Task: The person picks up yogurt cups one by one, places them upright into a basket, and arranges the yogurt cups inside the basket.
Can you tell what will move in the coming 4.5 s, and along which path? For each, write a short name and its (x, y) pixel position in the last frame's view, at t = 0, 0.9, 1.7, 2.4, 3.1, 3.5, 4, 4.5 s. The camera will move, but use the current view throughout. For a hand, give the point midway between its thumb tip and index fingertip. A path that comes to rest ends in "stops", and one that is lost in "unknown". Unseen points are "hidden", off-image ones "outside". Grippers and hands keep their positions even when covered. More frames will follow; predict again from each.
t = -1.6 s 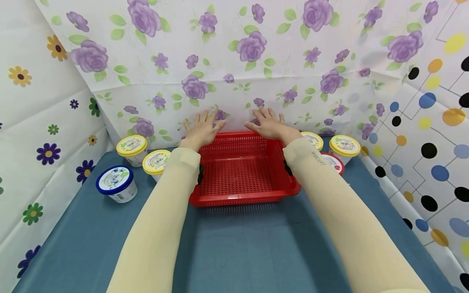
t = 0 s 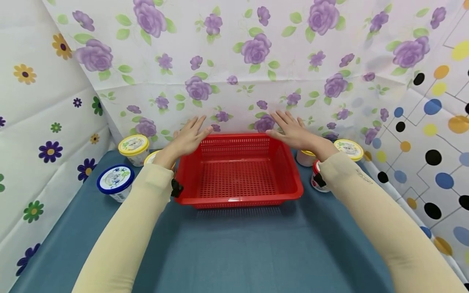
right hand: (266, 123) (280, 133) unknown

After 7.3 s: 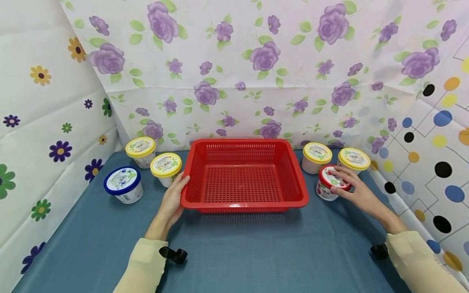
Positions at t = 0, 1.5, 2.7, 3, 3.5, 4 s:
yogurt cup with red lid: hidden (332, 179) (308, 143) (303, 142) (286, 136) (261, 137)

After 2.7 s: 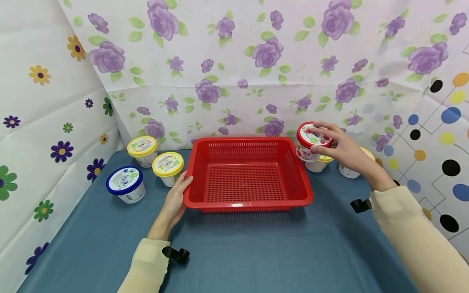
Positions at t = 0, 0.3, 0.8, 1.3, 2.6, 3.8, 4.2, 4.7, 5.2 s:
yogurt cup with red lid: (312, 142) (306, 140) (289, 135) (263, 136) (228, 151) (220, 163) (221, 163) (218, 163) (217, 163)
right hand: (307, 140) (300, 137) (283, 132) (258, 134) (223, 147) (214, 159) stops

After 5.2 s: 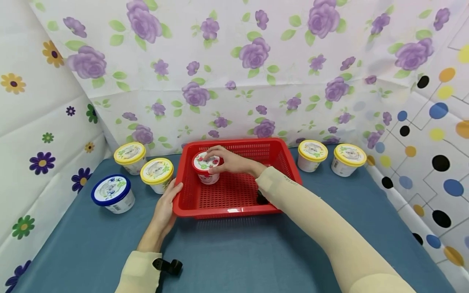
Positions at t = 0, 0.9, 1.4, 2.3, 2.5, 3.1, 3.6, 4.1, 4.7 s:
right hand: (205, 166) (207, 158) (224, 137) (282, 129) (289, 131) (298, 134) (302, 137) (304, 145) (305, 151)

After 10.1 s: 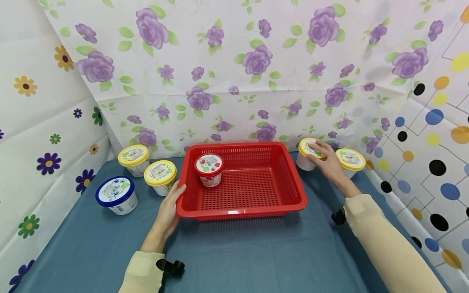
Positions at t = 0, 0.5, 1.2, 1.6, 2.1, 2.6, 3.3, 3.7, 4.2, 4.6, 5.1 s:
yogurt cup with yellow lid: (309, 154) (310, 150) (312, 144) (313, 140) (311, 137) (310, 134) (303, 129) (300, 128) (296, 127) (293, 126) (287, 125)
right hand: (304, 150) (305, 145) (307, 141) (307, 137) (307, 134) (305, 131) (298, 127) (296, 126) (292, 125) (289, 124) (283, 124)

